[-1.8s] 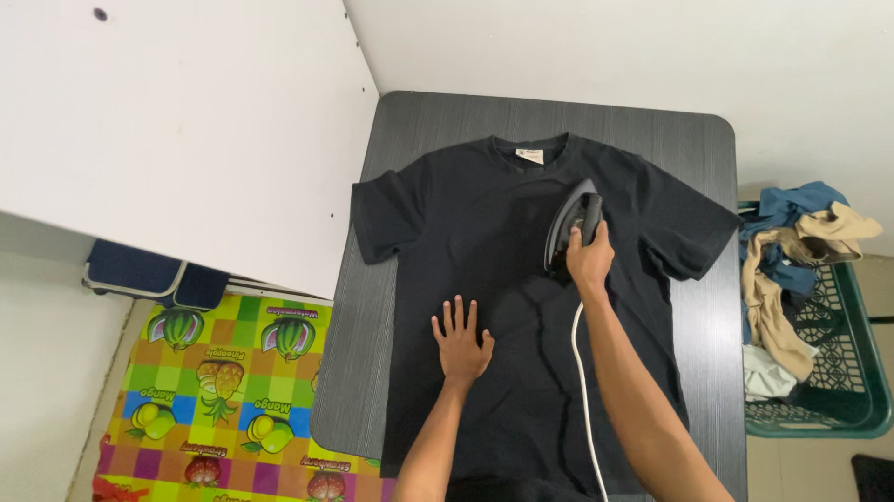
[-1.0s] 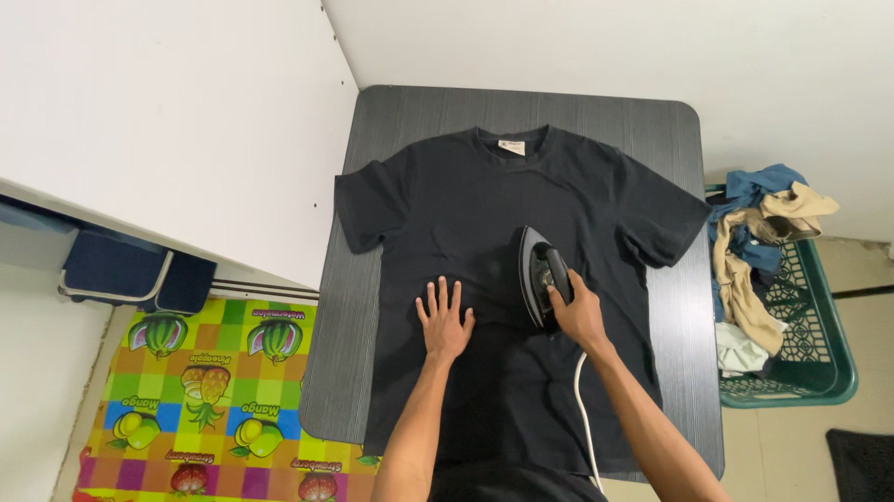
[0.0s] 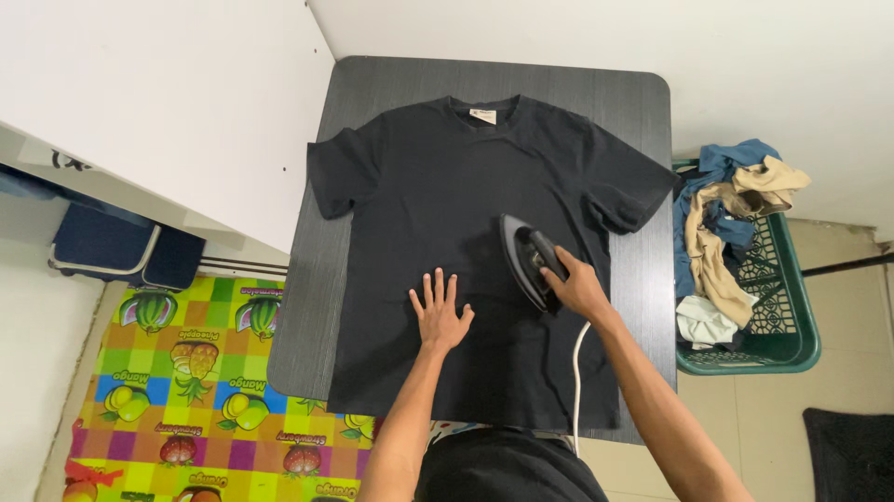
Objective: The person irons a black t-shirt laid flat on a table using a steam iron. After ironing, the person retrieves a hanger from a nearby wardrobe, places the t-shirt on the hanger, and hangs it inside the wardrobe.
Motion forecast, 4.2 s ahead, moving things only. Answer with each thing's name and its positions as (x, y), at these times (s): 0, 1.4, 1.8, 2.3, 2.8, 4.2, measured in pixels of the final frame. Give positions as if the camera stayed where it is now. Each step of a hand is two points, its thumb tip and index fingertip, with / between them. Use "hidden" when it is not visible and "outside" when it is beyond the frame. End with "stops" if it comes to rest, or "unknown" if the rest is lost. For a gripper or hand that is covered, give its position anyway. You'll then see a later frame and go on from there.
black steam iron: (531, 262) (541, 292) (538, 295) (523, 297) (548, 294) (588, 290)
left hand: (469, 308)/(452, 275) (466, 318)/(453, 286) (459, 329)/(452, 296) (460, 330)/(450, 299) (463, 333)/(454, 301) (478, 334)/(469, 308)
right hand: (545, 270)/(558, 247) (565, 311)/(567, 280) (563, 311)/(568, 283) (528, 288)/(550, 285) (556, 285)/(578, 283) (598, 290)/(617, 258)

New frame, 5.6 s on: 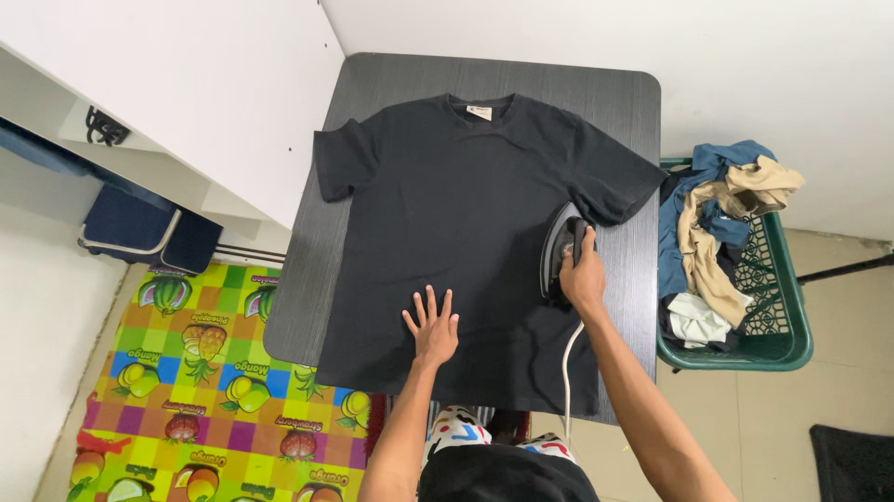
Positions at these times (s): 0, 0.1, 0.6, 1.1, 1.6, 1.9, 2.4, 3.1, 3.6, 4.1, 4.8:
black steam iron: (564, 254) (561, 251) (553, 226) (539, 211) (532, 198) (511, 211) (518, 180) (513, 185) (505, 185) (500, 175) (492, 176)
left hand: (456, 317)/(449, 291) (456, 314)/(447, 288) (464, 289)/(452, 260) (457, 272)/(450, 243) (458, 270)/(449, 241) (459, 266)/(451, 238) (456, 246)/(445, 230) (464, 243)/(453, 218) stops
right hand: (568, 252)/(594, 225) (564, 253)/(590, 226) (560, 230)/(585, 201) (547, 213)/(570, 186) (543, 201)/(563, 174) (521, 223)/(538, 190) (517, 198)/(541, 166) (517, 199)/(536, 167) (509, 204)/(522, 167) (504, 190)/(519, 154) (499, 191)/(510, 156)

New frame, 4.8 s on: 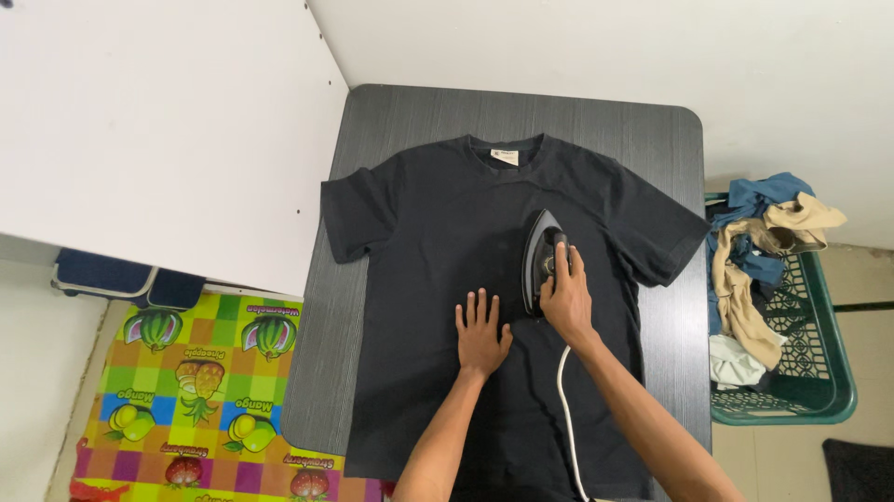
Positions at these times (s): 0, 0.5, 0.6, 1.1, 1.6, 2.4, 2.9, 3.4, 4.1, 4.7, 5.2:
black steam iron: (543, 262) (538, 262) (536, 268) (535, 278) (551, 247) (558, 240) (561, 225) (558, 185) (561, 183) (561, 178) (553, 188)
left hand: (506, 325)/(494, 297) (507, 326)/(494, 297) (507, 326)/(494, 297) (506, 330)/(494, 298) (507, 329)/(495, 297) (512, 288)/(499, 258) stops
right hand: (550, 278)/(564, 241) (547, 280)/(555, 241) (546, 284)/(554, 246) (546, 298)/(555, 258) (559, 260)/(573, 222) (566, 256)/(581, 219) (569, 242)/(583, 204) (562, 194)/(581, 158) (566, 194)/(583, 157) (566, 192)/(584, 155) (559, 196)/(576, 161)

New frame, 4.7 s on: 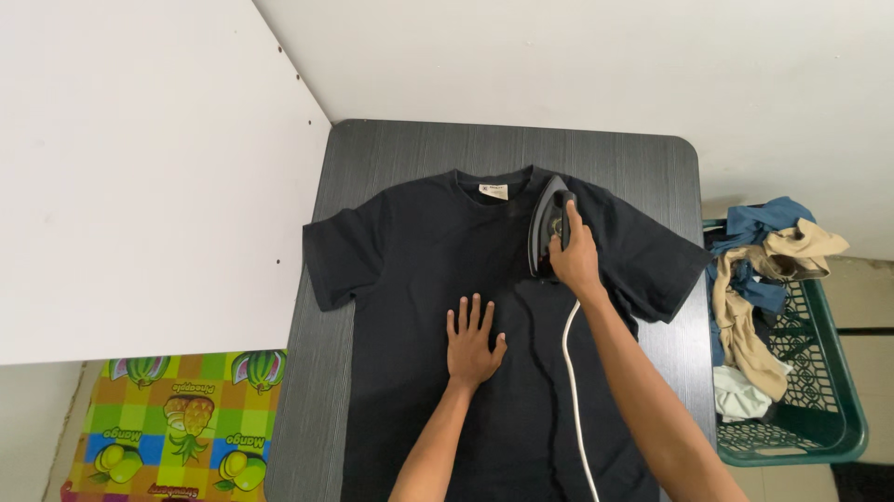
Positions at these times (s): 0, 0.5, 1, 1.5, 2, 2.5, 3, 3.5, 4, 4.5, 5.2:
black steam iron: (550, 226) (542, 238) (556, 263) (577, 258) (608, 260) (622, 252) (654, 276) (662, 286) (678, 293) (672, 304) (671, 300)
left hand: (500, 335)/(489, 304) (500, 335)/(489, 304) (501, 337)/(488, 304) (501, 340)/(488, 308) (502, 341)/(490, 309) (502, 340)/(490, 307) (503, 342)/(490, 308) (550, 334)/(541, 307) (592, 344)/(582, 310) (590, 347)/(581, 311) (568, 357)/(550, 326)
right hand: (556, 240)/(574, 203) (549, 246)/(564, 211) (565, 275)/(578, 241) (588, 267)/(601, 230) (617, 271)/(633, 234) (638, 258)/(652, 222) (669, 280)/(686, 246) (673, 294)/(688, 257) (692, 310)/(704, 271) (702, 318)/(699, 279) (700, 312)/(697, 274)

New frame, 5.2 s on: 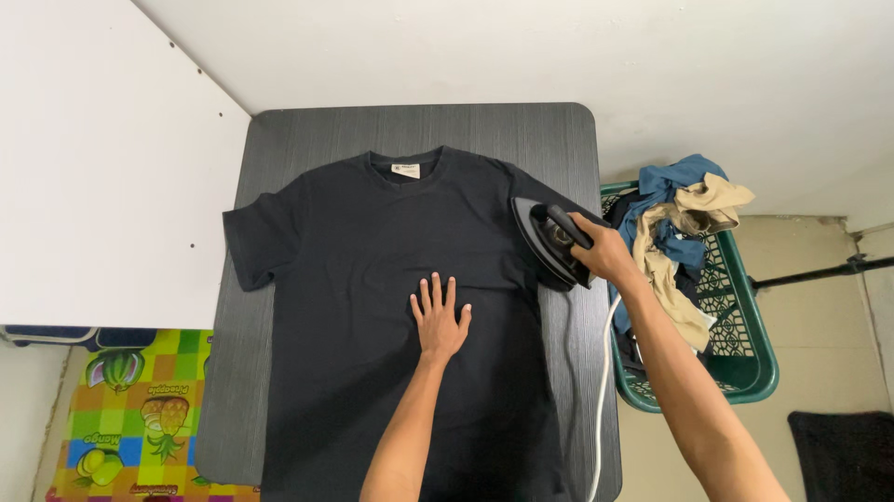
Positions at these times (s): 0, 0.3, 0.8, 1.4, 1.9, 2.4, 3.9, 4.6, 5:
black steam iron: (550, 241) (557, 234) (552, 241) (553, 219) (545, 216) (556, 218) (551, 242) stops
left hand: (468, 308)/(451, 280) (470, 304)/(452, 276) (470, 289)/(456, 263) (470, 285)/(460, 258) (469, 283)/(459, 257) (470, 283)/(460, 257) (469, 285)/(459, 255) (474, 308)/(462, 276) (475, 307)/(463, 276)
right hand: (576, 249)/(572, 213) (576, 240)/(576, 207) (572, 240)/(574, 208) (569, 221)/(578, 191) (564, 218)/(571, 186) (575, 220)/(585, 191) (565, 239)/(576, 215) (556, 241)/(571, 220) (561, 245)/(574, 221)

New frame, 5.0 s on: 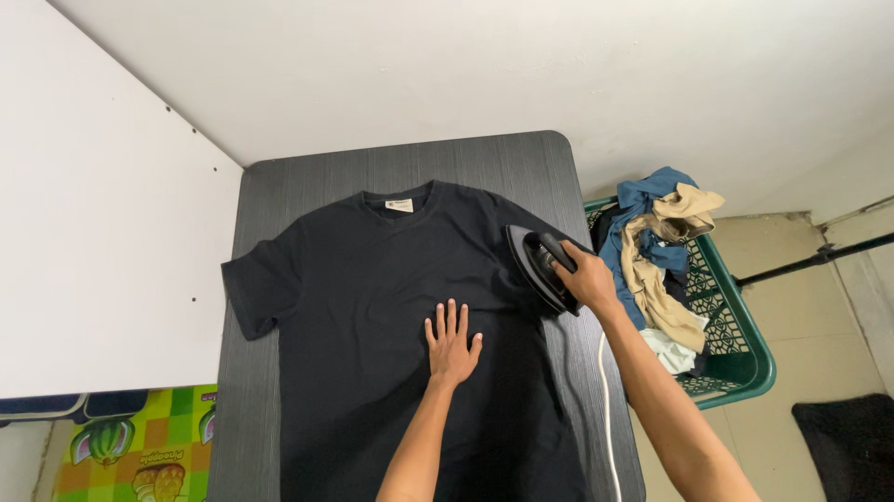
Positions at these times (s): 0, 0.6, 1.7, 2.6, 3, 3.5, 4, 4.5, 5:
black steam iron: (542, 268) (543, 261) (554, 267) (539, 268) (535, 263) (534, 262) (540, 252) (530, 252) (529, 249)
right hand: (555, 263)/(563, 240) (552, 260)/(565, 237) (568, 266)/(575, 244) (553, 264)/(562, 238) (547, 257)/(557, 233) (546, 253)/(555, 230) (546, 244)/(562, 226) (539, 244)/(550, 220) (541, 243)/(550, 222)

